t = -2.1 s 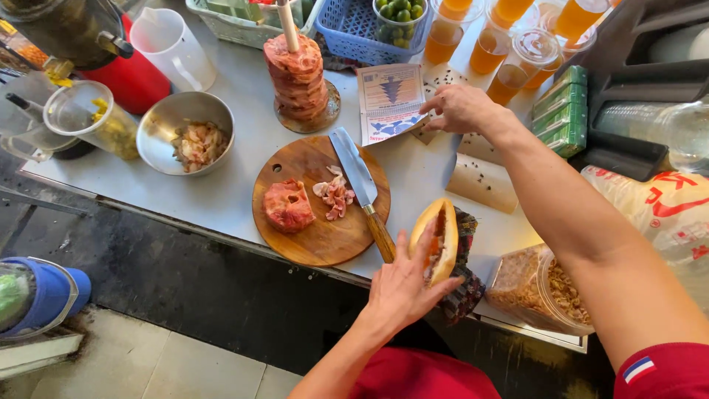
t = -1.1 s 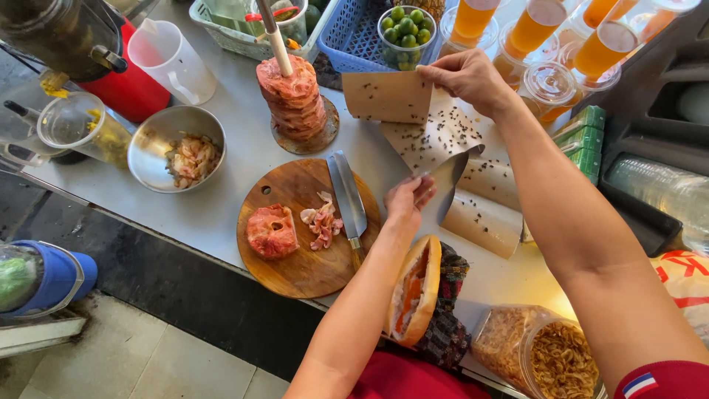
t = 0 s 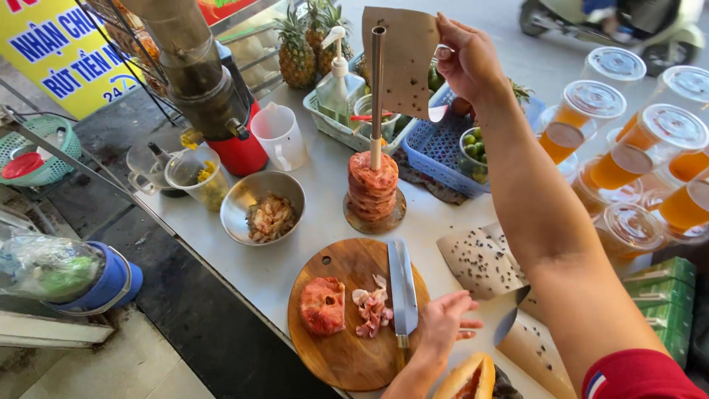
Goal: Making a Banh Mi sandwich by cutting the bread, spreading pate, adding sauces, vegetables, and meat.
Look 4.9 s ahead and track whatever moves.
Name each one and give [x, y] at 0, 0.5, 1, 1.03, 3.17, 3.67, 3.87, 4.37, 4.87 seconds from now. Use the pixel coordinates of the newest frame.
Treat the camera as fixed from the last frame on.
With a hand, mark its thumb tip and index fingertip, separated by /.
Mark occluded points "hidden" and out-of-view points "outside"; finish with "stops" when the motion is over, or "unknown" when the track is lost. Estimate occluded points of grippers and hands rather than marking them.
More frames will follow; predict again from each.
sticky fly paper sheet: [400, 61] [413, 92] [422, 88] [421, 87] hidden hidden hidden hidden hidden
left hand: [465, 298]/[468, 295] [447, 332]/[452, 325] [432, 330]/[433, 320] [430, 328]/[432, 319] unknown
right hand: [444, 18]/[435, 26] [467, 116]/[465, 114] [471, 111]/[468, 109] [471, 111]/[467, 109] unknown

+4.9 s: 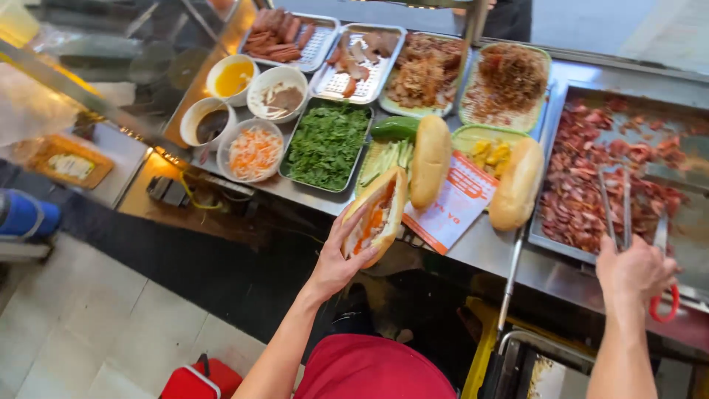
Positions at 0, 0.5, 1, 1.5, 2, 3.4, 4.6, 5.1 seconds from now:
split baguette sandwich: [373, 217] [246, 187] [189, 172] [243, 160] [388, 156] [473, 146] [449, 129] [271, 156]
metal tongs: [616, 215] [542, 152] [356, 143] [423, 184] [558, 177] [561, 129] [566, 205] [345, 149]
left hand: [375, 250]/[366, 208] [273, 221]/[235, 180] [204, 203]/[180, 164] [238, 186]/[238, 150] [374, 188]/[373, 141] [471, 176]/[459, 132] [449, 171]/[429, 109] [295, 189]/[246, 154]
right hand: [605, 240]/[633, 243] [537, 183]/[541, 182] [356, 167]/[360, 164] [409, 205]/[427, 200] [551, 191]/[574, 184] [558, 146]/[579, 131] [556, 220]/[582, 215] [351, 163]/[361, 144]

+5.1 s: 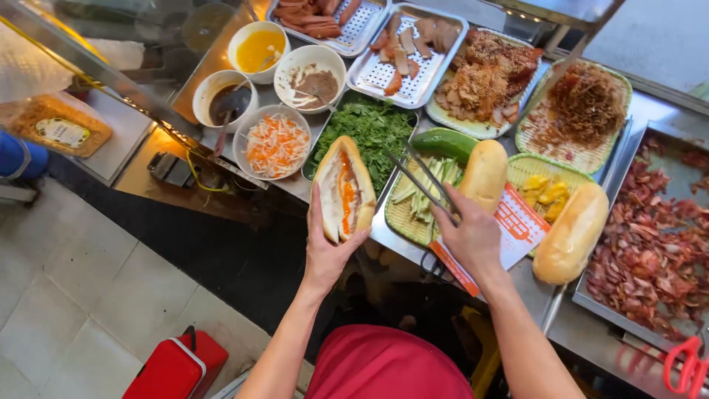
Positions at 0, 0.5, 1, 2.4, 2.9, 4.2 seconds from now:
split baguette sandwich: [345, 190] [292, 174] [307, 158] [290, 160] [302, 159] [312, 161]
metal tongs: [427, 185] [373, 164] [370, 160] [369, 168] [372, 172] [333, 192]
bunch of green herbs: hidden hidden hidden [291, 167] [303, 167] [315, 179]
bunch of green herbs: hidden hidden hidden hidden [336, 132] [304, 145]
left hand: [369, 232]/[316, 183] [312, 211]/[272, 165] [329, 195]/[281, 147] [318, 195]/[261, 155] [328, 198]/[274, 150] [343, 200]/[283, 153]
right hand: [435, 207]/[448, 184] [374, 184]/[387, 165] [375, 179]/[391, 161] [371, 192]/[391, 172] [372, 196]/[388, 179] [339, 215]/[354, 194]

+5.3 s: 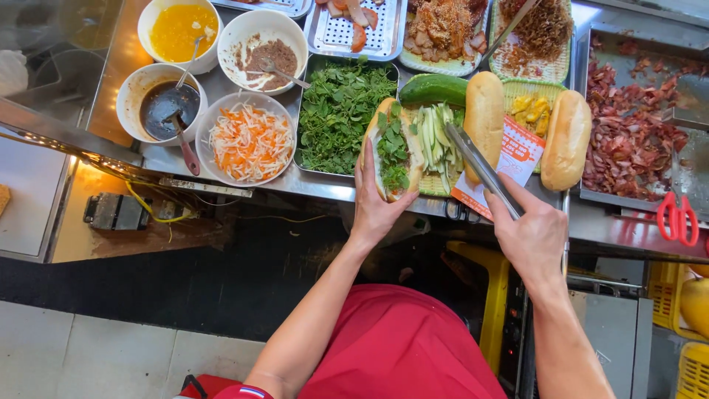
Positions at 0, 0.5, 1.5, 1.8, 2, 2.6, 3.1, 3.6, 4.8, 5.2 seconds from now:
split baguette sandwich: [393, 151] [392, 140] [442, 128] [504, 128] [533, 120] [614, 78] [666, 76] [652, 75] [641, 74] [660, 75]
metal tongs: [484, 171] [478, 156] [493, 192] [535, 229] [590, 233] outside [656, 83] [650, 84] [692, 120] [684, 110]
bunch of green herbs: [393, 168] [393, 160] [436, 147] [491, 147] [520, 139] [602, 98] [655, 97] [645, 98] [628, 94] [642, 101]
bunch of green herbs: [391, 135] [388, 126] [443, 106] [512, 108] [545, 99] [622, 55] [674, 53] [660, 52] [650, 55] [671, 52]
cucumber strips: hidden [393, 126] [448, 121] [507, 130] [538, 119] [618, 75] [670, 73] [655, 74] [644, 75] hidden
portion of sliced grilled meat: hidden hidden hidden hidden hidden hidden hidden hidden [694, 77] [691, 57]
left hand: [417, 194]/[365, 138] [418, 181]/[362, 128] [456, 174]/[418, 106] [492, 177]/[484, 110] [514, 161]/[519, 102] [606, 120]/[596, 54] [672, 129]/[637, 54] [665, 130]/[622, 60] [633, 126]/[625, 44] [646, 134]/[640, 44]
right hand: [488, 196]/[501, 175] [481, 181]/[497, 160] [506, 232]/[520, 200] [558, 268]/[554, 240] [608, 274]/[614, 243] outside [653, 102]/[662, 91] [647, 104]/[653, 96] [686, 142]/[697, 132] [675, 144]/[702, 125]

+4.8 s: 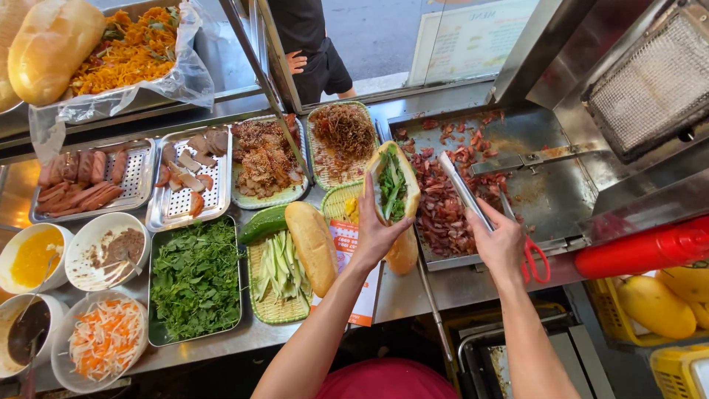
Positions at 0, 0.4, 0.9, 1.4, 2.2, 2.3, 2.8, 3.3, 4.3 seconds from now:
split baguette sandwich: [392, 184] [394, 187] [375, 186] [367, 196] [383, 180] [388, 175] [390, 180] [341, 197] [322, 244]
metal tongs: [466, 193] [418, 211] [437, 234] [440, 209] [444, 152] [458, 154] [439, 202] [401, 239] [434, 292]
bunch of green herbs: [392, 201] [394, 209] [374, 207] [366, 220] [383, 204] [389, 197] hidden hidden hidden
bunch of green herbs: [389, 170] [390, 170] [370, 174] [361, 184] [378, 170] [382, 165] hidden hidden hidden
portion of sliced grilled meat: [446, 162] [397, 174] [380, 191] [370, 199] [386, 185] [392, 182] [398, 198] [350, 218] [324, 260]
portion of sliced grilled meat: hidden hidden hidden hidden hidden [426, 129] [390, 167] [344, 191] [323, 233]
left hand: [413, 221]/[365, 170] [417, 230]/[363, 174] [404, 227]/[344, 174] [395, 237]/[338, 185] [407, 215]/[354, 171] [412, 211]/[360, 166] [420, 221]/[360, 170] [372, 243]/[312, 190] [347, 288]/[294, 230]
right hand: [469, 214]/[480, 199] [423, 241]/[440, 215] [441, 266]/[453, 242] [444, 237]/[457, 213] [454, 168]/[458, 154] [467, 176]/[472, 159] [453, 228]/[458, 200] [412, 269]/[419, 239] [431, 335]/[453, 307]

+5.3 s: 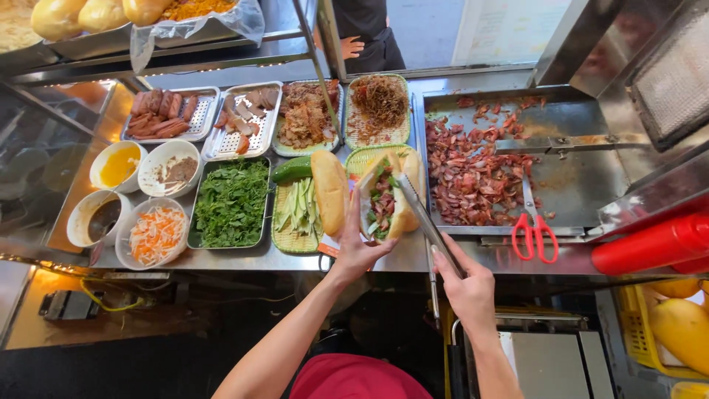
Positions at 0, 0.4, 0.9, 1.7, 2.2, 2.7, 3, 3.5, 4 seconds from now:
split baguette sandwich: [381, 198] [387, 199] [380, 190] [357, 194] [375, 188] [379, 152] [378, 148] [344, 162] [358, 184]
metal tongs: [429, 224] [454, 225] [485, 251] [442, 142] [480, 115] [490, 125] [417, 165] [380, 180] [474, 278]
portion of sliced grilled meat: [383, 208] [391, 210] [381, 202] [358, 203] [378, 198] [385, 168] [383, 168] [344, 176] hidden
portion of sliced grilled meat: [383, 188] [388, 190] [381, 185] [358, 188] [376, 183] [381, 148] [381, 144] [345, 158] hidden
left hand: [397, 240]/[354, 185] [407, 232]/[364, 183] [389, 227]/[361, 172] [360, 224]/[351, 191] [378, 221]/[368, 190] [401, 188]/[355, 153] [400, 186]/[352, 144] [359, 201]/[320, 153] [362, 225]/[351, 175]
right hand: [437, 256]/[441, 236] [460, 258]/[473, 234] [483, 286]/[497, 266] [447, 161]/[461, 146] [487, 126]/[489, 113] [503, 145]/[512, 129] [429, 186]/[437, 166] [380, 212]/[396, 189] [457, 310]/[485, 299]

